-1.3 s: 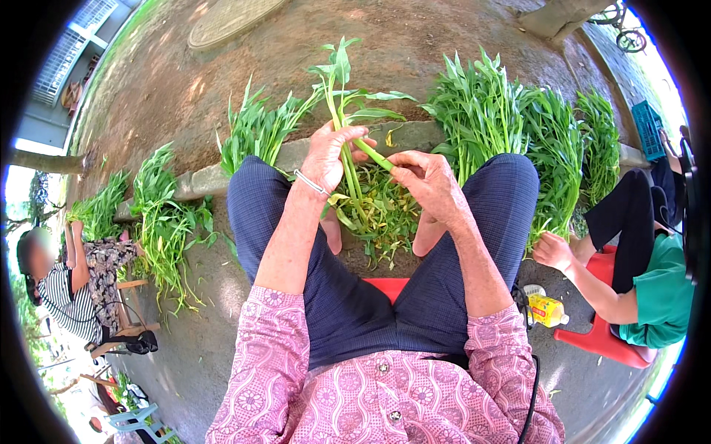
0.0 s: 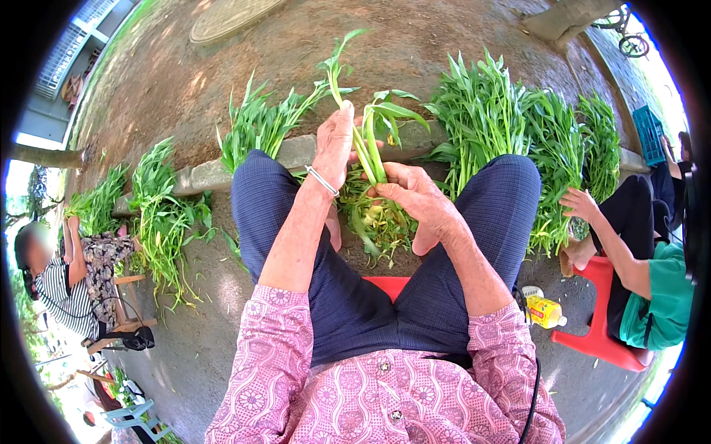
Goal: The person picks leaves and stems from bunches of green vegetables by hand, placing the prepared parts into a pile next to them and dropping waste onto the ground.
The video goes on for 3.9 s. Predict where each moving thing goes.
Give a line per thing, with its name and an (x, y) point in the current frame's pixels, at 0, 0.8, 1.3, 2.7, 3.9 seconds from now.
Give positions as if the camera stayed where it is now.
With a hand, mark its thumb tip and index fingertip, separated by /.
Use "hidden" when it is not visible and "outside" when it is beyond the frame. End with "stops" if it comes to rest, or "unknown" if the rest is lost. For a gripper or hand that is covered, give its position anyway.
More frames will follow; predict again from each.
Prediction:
leafy water spinach stalks: (362, 131) (368, 131) (351, 135) (359, 132) (339, 128)
left hand: (347, 105)/(359, 115) (362, 122)/(365, 123) (339, 114)/(343, 122) (367, 118)/(376, 121) (315, 100)/(324, 102)
right hand: (377, 186)/(366, 178) (388, 182)/(387, 173) (381, 189)/(384, 179) (401, 156)/(390, 158) (411, 159)/(400, 155)

